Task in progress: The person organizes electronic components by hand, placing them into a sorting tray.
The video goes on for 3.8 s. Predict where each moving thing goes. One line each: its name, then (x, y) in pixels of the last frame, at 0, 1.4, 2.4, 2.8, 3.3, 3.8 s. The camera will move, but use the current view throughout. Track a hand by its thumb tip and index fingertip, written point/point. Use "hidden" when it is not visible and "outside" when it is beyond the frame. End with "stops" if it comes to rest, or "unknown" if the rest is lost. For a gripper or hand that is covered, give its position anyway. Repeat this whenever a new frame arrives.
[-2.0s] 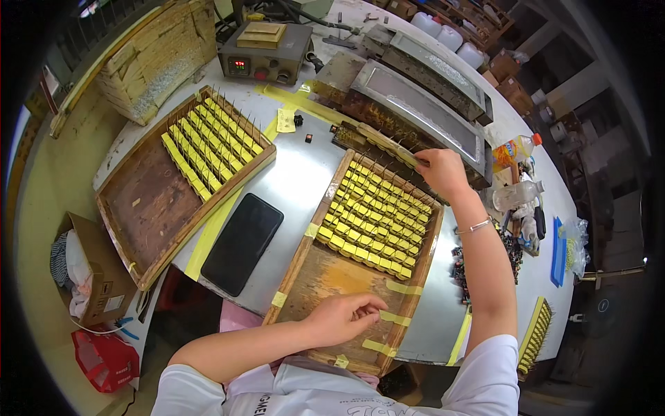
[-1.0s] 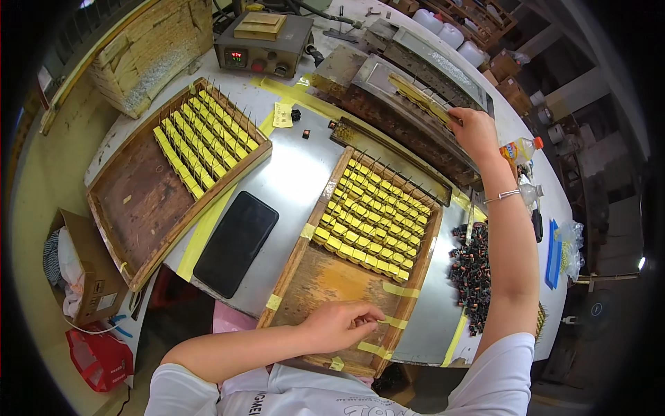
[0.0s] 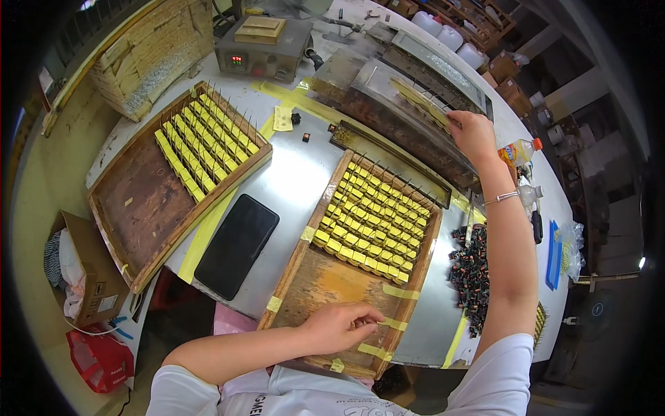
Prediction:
long yellow-taped holder bar: (422, 101) (503, 264) (472, 108) (463, 110) (463, 109) (471, 109)
row of yellow transformers with wire leads: (420, 107) (507, 244) (472, 104) (462, 105) (462, 105) (470, 106)
left hand: (374, 329)/(378, 319) (438, 247)/(435, 247) (428, 82)/(423, 69) (420, 83)/(417, 75) (419, 84)/(417, 72) (409, 77)/(409, 65)
right hand: (451, 126)/(450, 114) (515, 293)/(524, 279) (508, 146)/(513, 140) (498, 144)/(500, 138) (496, 145)/(498, 140) (510, 154)/(516, 145)

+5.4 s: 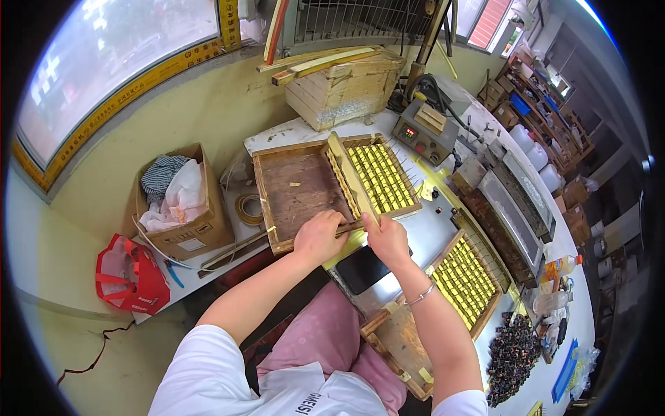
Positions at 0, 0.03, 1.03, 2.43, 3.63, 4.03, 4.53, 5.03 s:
long yellow-taped holder bar: (351, 177) (352, 177) (365, 198) (467, 332) (488, 309) (494, 312) (488, 320) (484, 338)
row of yellow transformers with wire leads: (340, 179) (341, 179) (347, 187) (360, 193) stops
row of yellow transformers with wire leads: (449, 298) (449, 298) (449, 298) (449, 298) (449, 307) (450, 309) (444, 314) (433, 336)
left hand: (348, 234)/(342, 224) (348, 234)/(342, 224) (367, 239)/(362, 231) (373, 164)/(372, 159) (450, 220)/(454, 215) (478, 259)/(480, 256) (481, 296)/(485, 288) (465, 328)/(489, 299)
right hand: (365, 216)/(374, 232) (364, 216)/(374, 231) (373, 243)/(384, 253) (480, 364)/(486, 365) (504, 336)/(508, 340) (506, 336)/(507, 347) (501, 346)/(504, 352) (491, 360)/(497, 363)

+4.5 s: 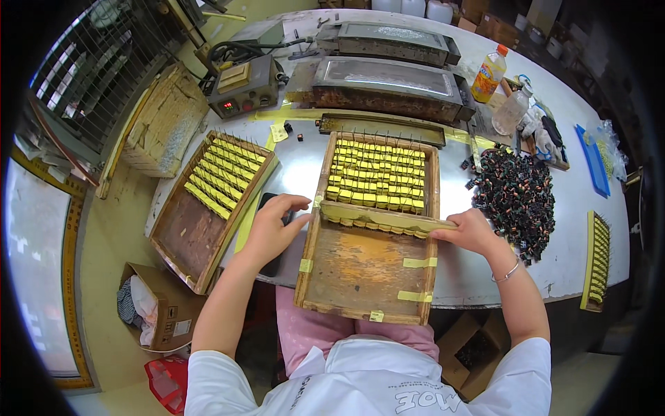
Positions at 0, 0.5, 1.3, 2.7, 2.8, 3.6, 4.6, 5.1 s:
long yellow-taped holder bar: (384, 217) (384, 249) (389, 259) (383, 261) (381, 261) (391, 260) (377, 274) (377, 289)
row of yellow transformers with wire leads: (376, 226) (380, 256) (382, 262) (373, 262) (372, 262) (377, 261) (369, 276) (369, 282)
single small yellow transformer: hidden hidden hidden hidden hidden hidden (319, 275) (314, 292)
left hand: (306, 217)/(306, 202) (336, 258)/(333, 207) (343, 267)/(357, 226) (330, 248)/(330, 240) (335, 245)/(335, 238) (343, 247)/(342, 238) (326, 284)/(321, 264) (331, 302)/(326, 281)
right hand: (432, 237)/(453, 236) (431, 262)/(451, 258) (429, 271)/(455, 265) (432, 270)/(452, 259) (431, 266)/(447, 251) (432, 237)/(431, 230) (435, 287)/(441, 291) (439, 304)/(445, 306)

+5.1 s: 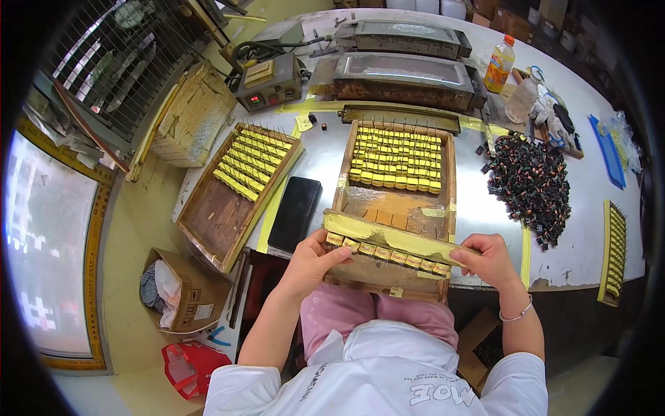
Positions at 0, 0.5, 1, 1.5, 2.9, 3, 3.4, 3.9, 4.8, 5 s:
long yellow-taped holder bar: (393, 237) (387, 234) (387, 233) (380, 241) (379, 247) (377, 247) (372, 246) (375, 242) (368, 234) (367, 236)
row of yellow transformers with wire leads: (388, 254) (379, 250) (392, 255) (383, 259) (376, 262) (376, 263) (373, 262) (372, 258) (362, 249) (362, 250)
single small yellow transformer: (335, 239) (321, 231) (293, 216) (311, 238) (324, 253) (324, 254) (316, 251) (318, 248) (308, 235) (308, 236)
left hand: (350, 247)/(346, 232) (330, 236)/(327, 222) (296, 223)/(296, 212) (327, 242)/(323, 223) (318, 256)/(325, 245) (319, 255)/(326, 244) (335, 261)/(337, 243) (341, 261)/(341, 235) (397, 265)/(391, 244) (396, 267)/(391, 246)
right hand: (451, 253)/(457, 258) (448, 257)/(454, 257) (448, 254)/(456, 256) (441, 259)/(450, 259) (439, 258)/(448, 259) (438, 259)/(447, 258) (431, 258)/(442, 256) (439, 254)/(446, 254) (426, 251)/(439, 250) (425, 253)/(441, 250)

